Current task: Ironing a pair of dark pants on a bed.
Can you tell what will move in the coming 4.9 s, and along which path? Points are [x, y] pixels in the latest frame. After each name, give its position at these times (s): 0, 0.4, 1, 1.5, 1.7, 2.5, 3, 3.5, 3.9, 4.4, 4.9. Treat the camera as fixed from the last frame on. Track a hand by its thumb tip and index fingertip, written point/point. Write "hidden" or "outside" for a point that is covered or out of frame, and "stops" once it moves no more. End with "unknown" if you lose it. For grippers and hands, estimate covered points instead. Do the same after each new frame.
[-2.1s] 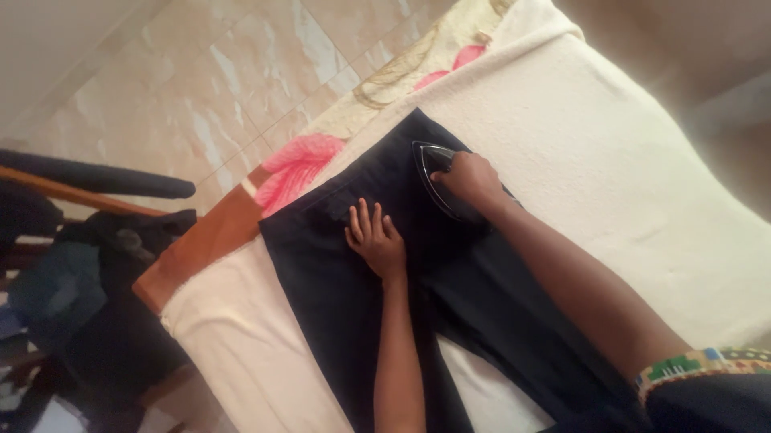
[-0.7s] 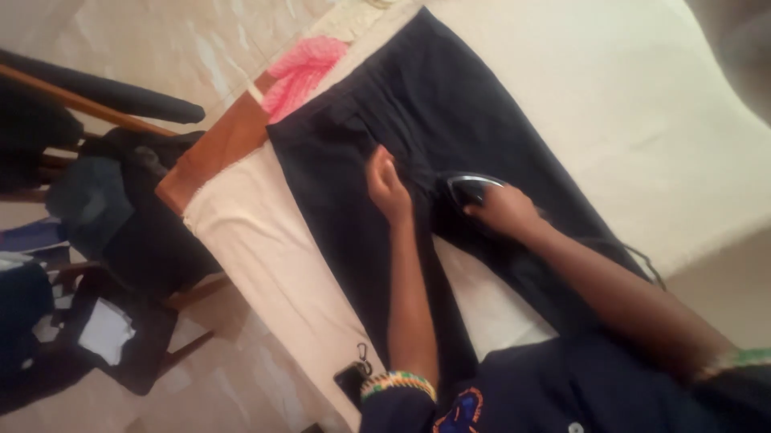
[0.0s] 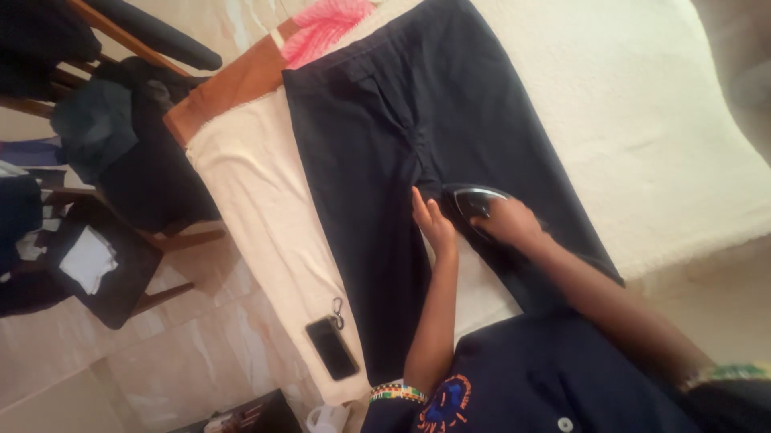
black and silver clothes iron: [489, 214] [469, 198] [536, 212] [568, 222] [563, 192] [516, 160] [491, 131] [477, 116] [511, 88] [502, 43] [464, 33]
left hand: [431, 200]/[415, 188] [436, 211]/[427, 194] [487, 215]/[480, 203] [502, 209]/[494, 198] [494, 203]/[486, 191] [451, 152]/[442, 140] [427, 124]/[424, 110] [421, 116]/[422, 108] [417, 103]/[422, 89] [398, 79]/[387, 66] [399, 77]/[379, 57]
right hand: [473, 220]/[487, 209] [455, 206]/[472, 200] [524, 215]/[543, 210] [552, 225]/[569, 219] [550, 192]/[567, 187] [496, 157]/[514, 156] [477, 132]/[492, 122] [461, 122]/[478, 117] [494, 112]/[500, 92] [491, 71]/[490, 57] [444, 46]/[462, 36]

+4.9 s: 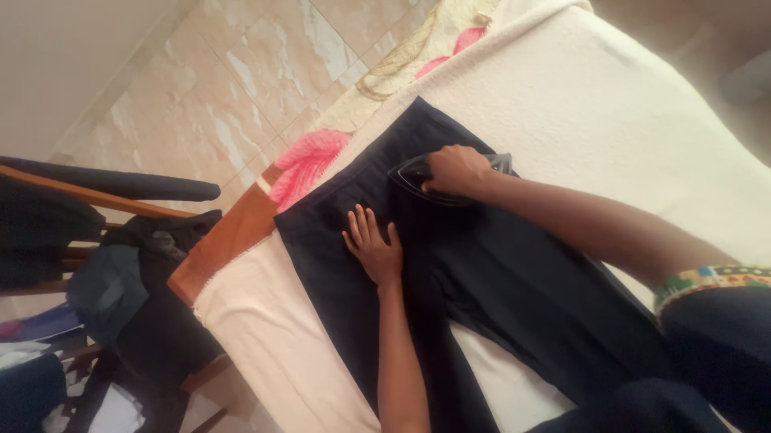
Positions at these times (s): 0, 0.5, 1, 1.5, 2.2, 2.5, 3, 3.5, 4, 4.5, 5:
black and silver clothes iron: [443, 178] [461, 190] [532, 257] [518, 246] [525, 314] [591, 396] [555, 372] [576, 365] [625, 318] [611, 397] [641, 410]
left hand: [390, 221]/[366, 208] [393, 226]/[367, 212] [399, 233]/[368, 219] [417, 239]/[385, 220] [490, 354]/[489, 348] [477, 331]/[457, 319] [478, 330]/[456, 318] [517, 356]/[506, 356] [518, 358]/[507, 359] [593, 323]/[599, 315] [609, 333]/[608, 330]
right hand: [427, 194]/[442, 178] [438, 198]/[455, 189] [512, 263]/[539, 261] [501, 249]/[528, 245] [519, 339]/[539, 325] [577, 418]/[590, 396] [545, 396]/[562, 380] [572, 390]/[590, 378] [625, 331]/[648, 328] [603, 422]/[621, 410] [641, 427]/[658, 419]

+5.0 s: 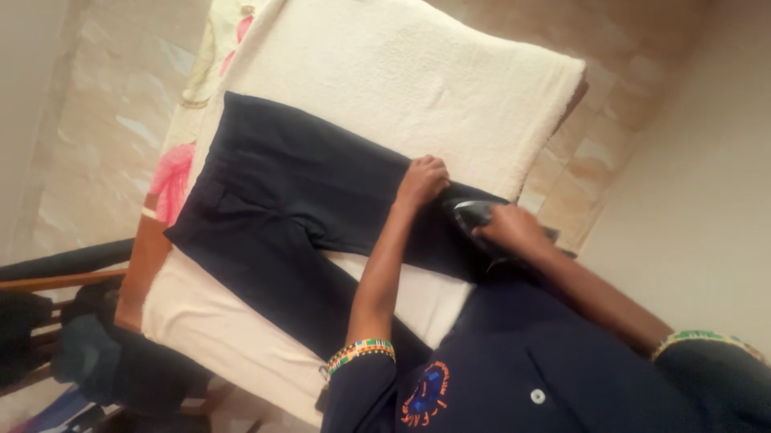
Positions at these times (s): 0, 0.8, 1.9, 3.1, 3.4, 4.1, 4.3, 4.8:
black and silver clothes iron: [493, 229] [480, 139] [480, 139] [458, 204] [453, 222] [438, 217] [410, 196] [429, 234]
left hand: [446, 184]/[443, 182] [457, 186]/[456, 184] [418, 175]/[417, 174] [363, 156]/[360, 156] [360, 153]/[359, 153] [344, 147]/[346, 149] [345, 146]/[347, 148] [341, 140]/[343, 140]
right hand: [477, 236]/[494, 226] [488, 197]/[497, 195] [501, 211]/[502, 211] [449, 210]/[454, 192] [431, 233]/[444, 218] [413, 223]/[430, 212] [388, 203]/[406, 193] [408, 251]/[414, 236]

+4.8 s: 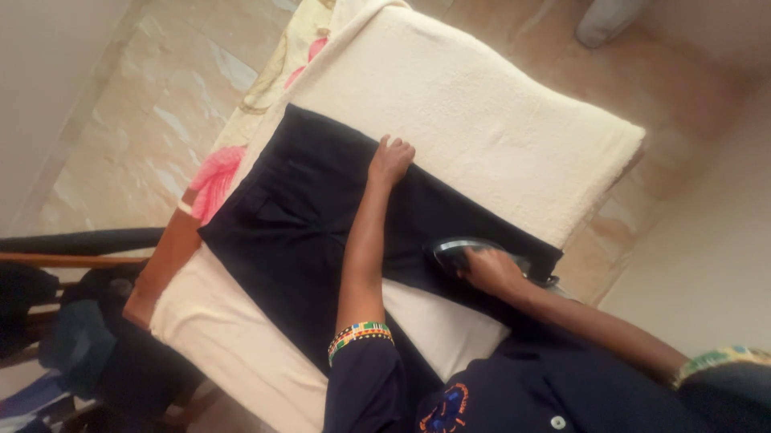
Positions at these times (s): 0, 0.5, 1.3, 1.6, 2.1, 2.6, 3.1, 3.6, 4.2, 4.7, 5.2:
black and silver clothes iron: [479, 261] [465, 257] [508, 287] [540, 273] [557, 298] [551, 305] [534, 303] [597, 309] [593, 318] [561, 284] [565, 313]
left hand: [407, 155]/[408, 155] [388, 253]/[384, 251] [461, 282]/[457, 292] [463, 282]/[460, 289] [518, 306]/[513, 312] [553, 325]/[549, 321] [555, 326]/[547, 323] [558, 328]/[550, 324] stops
right hand: [461, 273]/[468, 260] [455, 271]/[461, 256] [502, 292]/[510, 277] [529, 271]/[541, 261] [548, 299]/[553, 283] [545, 305]/[543, 287] [518, 305]/[520, 288] [580, 305]/[582, 289] [577, 315]/[579, 299] [541, 281]/[548, 268] [546, 305]/[551, 288]

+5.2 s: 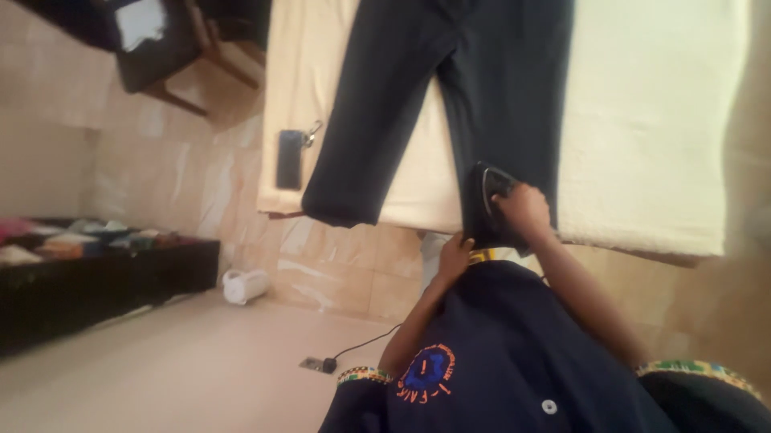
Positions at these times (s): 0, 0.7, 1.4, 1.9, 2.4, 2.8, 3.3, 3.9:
black and silver clothes iron: [502, 202] [606, 186] [649, 165] stops
dark navy pants: [448, 66] [448, 66] [426, 65] [437, 65] [442, 71] [437, 60] [433, 53] [432, 54]
left hand: [471, 238]/[469, 232] [471, 233]/[467, 234] [483, 208]/[489, 207] [454, 65]/[460, 62] [466, 177]/[456, 171] [475, 205]/[461, 202] [475, 215]/[465, 210] [477, 222]/[465, 211]
right hand: [493, 199]/[510, 197] [593, 175]/[610, 180] [538, 202]/[539, 208] [560, 23]/[560, 33] [543, 184]/[548, 181] [527, 211]/[542, 197] [549, 216]/[554, 216] [553, 222]/[561, 228]

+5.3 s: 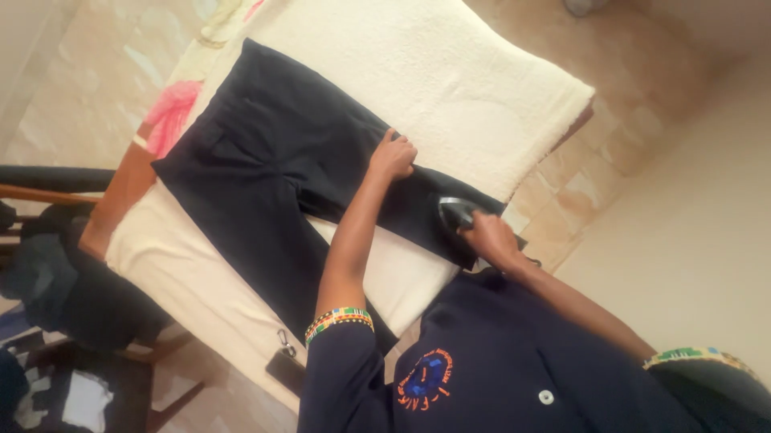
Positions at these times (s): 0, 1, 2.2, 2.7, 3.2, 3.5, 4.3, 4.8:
dark navy pants: [296, 192] [296, 192] [296, 192] [296, 192] [296, 192] [296, 192] [270, 158] [271, 179]
left hand: [406, 165]/[407, 162] [393, 144]/[402, 143] [368, 202]/[367, 203] [408, 222]/[410, 231] [375, 222]/[370, 224] [352, 202]/[349, 204] [318, 185]/[322, 187] [377, 207]/[383, 212]
right hand: [460, 233]/[472, 225] [448, 227]/[463, 221] [467, 229]/[471, 219] [466, 239]/[469, 232] [461, 227]/[466, 218] [435, 176]/[454, 176] [365, 94]/[371, 89] [447, 232]/[460, 218]

